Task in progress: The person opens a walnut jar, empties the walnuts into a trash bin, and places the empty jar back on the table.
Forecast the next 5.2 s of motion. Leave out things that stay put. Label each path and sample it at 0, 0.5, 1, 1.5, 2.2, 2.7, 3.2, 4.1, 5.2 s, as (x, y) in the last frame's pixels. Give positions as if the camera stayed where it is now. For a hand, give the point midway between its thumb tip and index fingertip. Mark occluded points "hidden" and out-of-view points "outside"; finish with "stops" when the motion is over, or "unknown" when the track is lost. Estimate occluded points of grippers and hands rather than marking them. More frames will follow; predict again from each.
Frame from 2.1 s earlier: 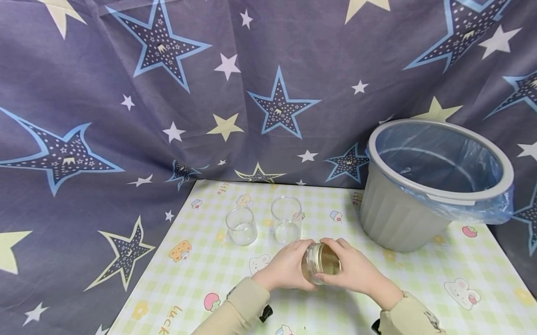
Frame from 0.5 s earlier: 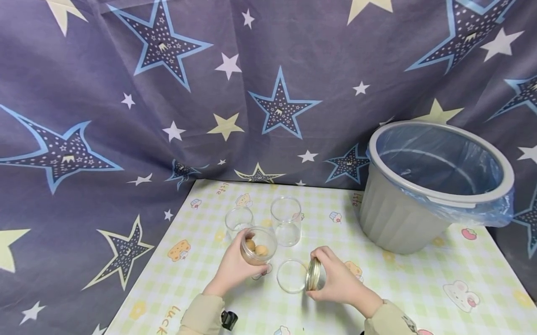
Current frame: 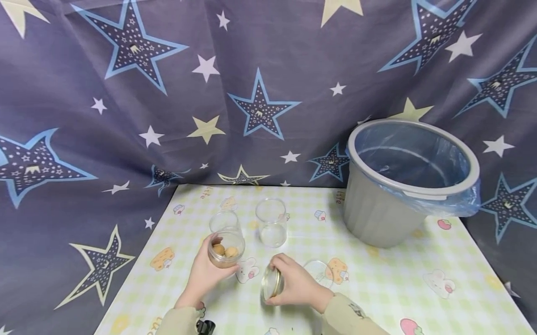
clear plastic jar: (225, 249) (219, 248) (217, 249) (209, 246) (210, 247) (212, 247) (210, 248) (212, 247) (249, 208)
gold metal jar lid with white lining: (272, 283) (252, 282) (245, 279) (239, 278) stops
walnuts: (224, 250) (218, 249) (217, 250) (209, 248) (209, 249) (211, 249) (209, 250) (211, 249) (248, 210)
left hand: (223, 247) (217, 245) (216, 246) (207, 244) (206, 245) (210, 245) (208, 247) (210, 244) (245, 208)
right hand: (261, 284) (240, 280) (237, 276) (241, 277) (251, 265) (287, 233) (333, 203) (403, 189) (403, 187)

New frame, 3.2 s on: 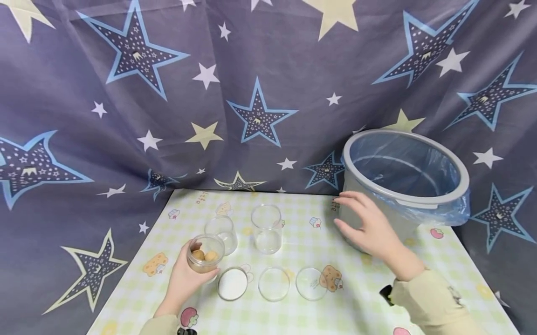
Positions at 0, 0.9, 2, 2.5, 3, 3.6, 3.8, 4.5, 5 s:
clear plastic jar: (205, 254) (207, 252) (245, 214) (275, 194) (305, 182) (331, 169) (341, 167) (355, 163) (360, 160)
walnuts: (204, 256) (206, 254) (244, 215) (274, 198) (300, 188) (325, 172) (335, 171) hidden hidden
left hand: (202, 252) (205, 250) (241, 213) (271, 196) (298, 183) (324, 169) (331, 166) (345, 162) (347, 159)
right hand: (328, 210) (396, 197) stops

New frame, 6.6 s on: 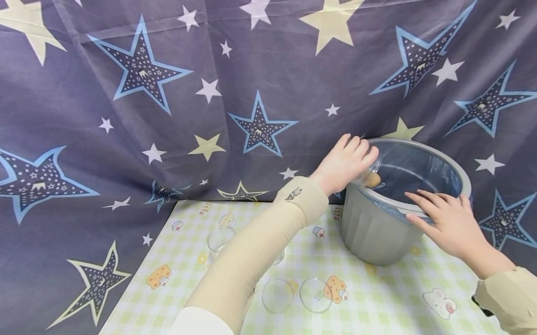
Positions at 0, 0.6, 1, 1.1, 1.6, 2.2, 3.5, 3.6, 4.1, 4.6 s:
clear plastic jar: (366, 167) (367, 168) (361, 169) (357, 169) (350, 169) (337, 171) (324, 214) (325, 217) (326, 230) (322, 237)
left hand: (354, 155) (355, 156) (349, 161) (347, 165) (341, 168) (328, 170) (315, 214) (316, 217) (317, 230) (314, 235)

